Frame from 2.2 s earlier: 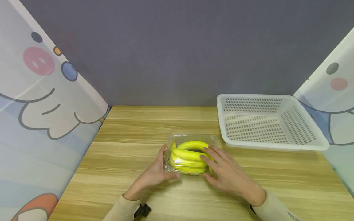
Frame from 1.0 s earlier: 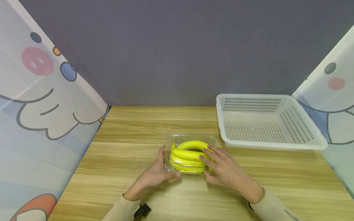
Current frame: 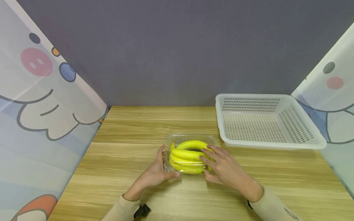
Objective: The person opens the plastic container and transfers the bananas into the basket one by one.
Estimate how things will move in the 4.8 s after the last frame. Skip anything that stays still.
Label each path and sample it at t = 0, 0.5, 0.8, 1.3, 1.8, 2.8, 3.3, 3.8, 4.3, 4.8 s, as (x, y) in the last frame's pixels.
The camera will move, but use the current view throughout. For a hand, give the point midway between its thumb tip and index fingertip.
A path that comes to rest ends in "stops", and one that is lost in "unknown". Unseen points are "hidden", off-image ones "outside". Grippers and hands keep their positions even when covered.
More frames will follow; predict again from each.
right hand: (204, 166) (204, 166) (204, 164) (204, 163) (204, 162) (203, 157) (204, 153) (204, 149) (206, 146) (207, 143)

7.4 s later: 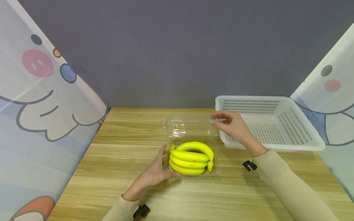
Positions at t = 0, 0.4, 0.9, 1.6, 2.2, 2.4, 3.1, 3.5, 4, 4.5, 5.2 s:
right hand: (213, 120) (213, 117) (213, 115) (215, 113) (216, 113) (216, 112) (217, 111) (219, 110) (217, 115) (214, 120) (210, 127)

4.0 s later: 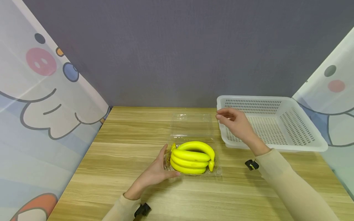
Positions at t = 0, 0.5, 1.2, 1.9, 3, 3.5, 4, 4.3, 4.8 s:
right hand: (218, 115) (216, 120) (211, 127) (203, 138) (190, 150) (189, 153) (187, 154) (186, 156) (185, 158)

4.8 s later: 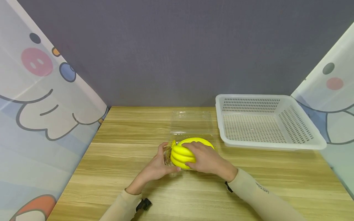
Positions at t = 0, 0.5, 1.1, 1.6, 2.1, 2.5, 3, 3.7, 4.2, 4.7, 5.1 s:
bunch of three yellow bananas: (189, 157) (189, 157) (189, 157) (189, 155) (189, 154) (187, 152) (188, 149) (191, 144) (193, 141) (195, 136) (197, 134)
right hand: (184, 158) (184, 159) (184, 157) (184, 156) (185, 154) (185, 152) (187, 149) (190, 143) (193, 139) (195, 135) (196, 132)

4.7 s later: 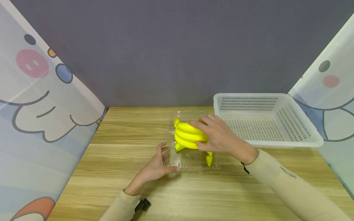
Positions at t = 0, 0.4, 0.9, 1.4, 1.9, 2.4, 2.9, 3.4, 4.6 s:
bunch of three yellow bananas: (193, 136) (195, 134) (198, 130) (200, 128) (206, 123) (213, 120) (218, 117) (223, 115) (230, 112)
right hand: (193, 134) (195, 132) (198, 128) (200, 126) (206, 122) (214, 117) (219, 114) (224, 112) (233, 109)

